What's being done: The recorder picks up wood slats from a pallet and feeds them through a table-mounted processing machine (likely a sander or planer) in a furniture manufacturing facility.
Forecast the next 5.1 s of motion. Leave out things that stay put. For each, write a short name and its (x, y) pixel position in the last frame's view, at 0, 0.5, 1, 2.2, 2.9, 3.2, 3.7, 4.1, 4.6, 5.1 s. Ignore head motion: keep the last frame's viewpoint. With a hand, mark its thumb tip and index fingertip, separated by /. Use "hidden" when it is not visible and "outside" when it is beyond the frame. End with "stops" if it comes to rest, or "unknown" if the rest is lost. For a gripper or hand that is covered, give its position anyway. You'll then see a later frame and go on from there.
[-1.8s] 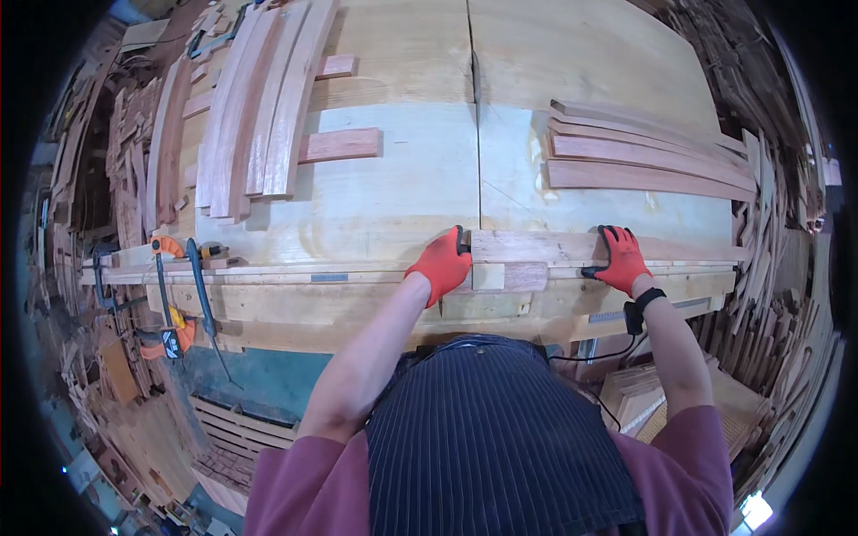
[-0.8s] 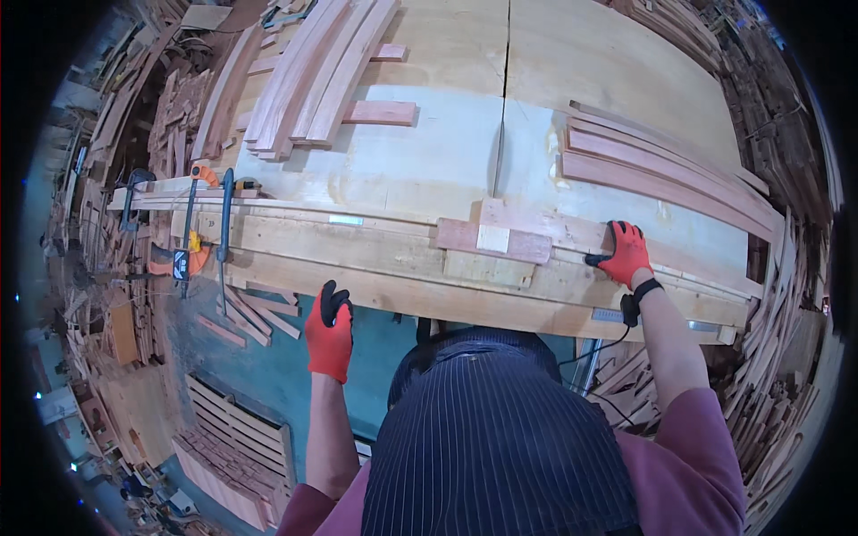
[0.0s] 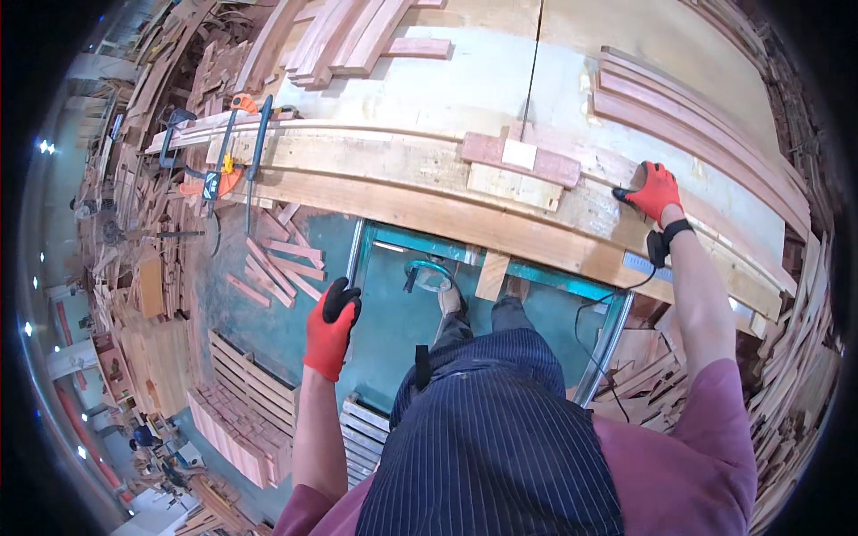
long pinkish wood slat: (643, 178) (655, 186) (666, 202) (434, 124) (514, 132) (520, 147) (529, 147) (534, 145) (532, 143) (627, 182)
left hand: (353, 305)/(346, 280) (477, 135)/(468, 110) (518, 143)/(514, 130) (280, 257)/(275, 266) (432, 153)/(436, 105) (422, 154)/(425, 111) (419, 151)/(425, 106) (420, 145)/(427, 102) (424, 145)/(427, 101) (416, 135)/(414, 110)
right hand: (621, 194)/(646, 165) (640, 196)/(650, 169) (680, 207)/(679, 194) (455, 131)/(461, 120) (601, 173)/(617, 127) (634, 214)/(645, 168) (631, 211)/(645, 170) (629, 206)/(647, 169) (627, 204)/(646, 169) (623, 210)/(640, 174)

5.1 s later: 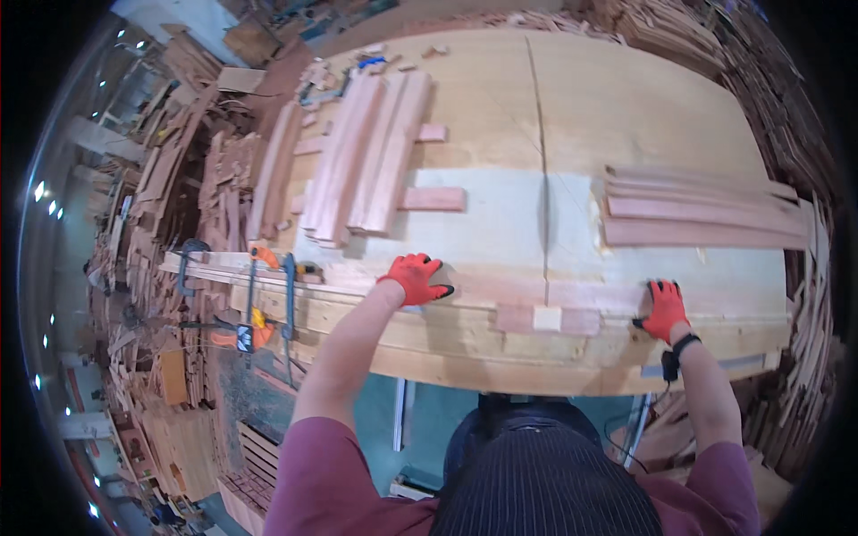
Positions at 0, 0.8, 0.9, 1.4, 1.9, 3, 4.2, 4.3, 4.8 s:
long pinkish wood slat: (641, 295) (642, 303) (644, 304) (645, 308) (644, 304) (464, 279) (487, 291) (485, 291) (493, 289)
cut length of wood slat: (432, 281) (402, 145) (393, 149) (380, 144) (366, 150) stops
left hand: (446, 294)/(438, 263) (390, 160)/(372, 145) (387, 152)/(368, 137) (383, 161)/(374, 136) (377, 214)/(350, 185) (331, 352)/(305, 339) (456, 315)/(456, 271) (456, 315)/(456, 271) (453, 310)/(455, 264)
right hand: (639, 323)/(652, 283) (646, 328)/(657, 287) (645, 329)/(658, 288) (645, 333)/(656, 291) (646, 326)/(655, 285) (505, 289)/(505, 273) (664, 332)/(672, 307) stops

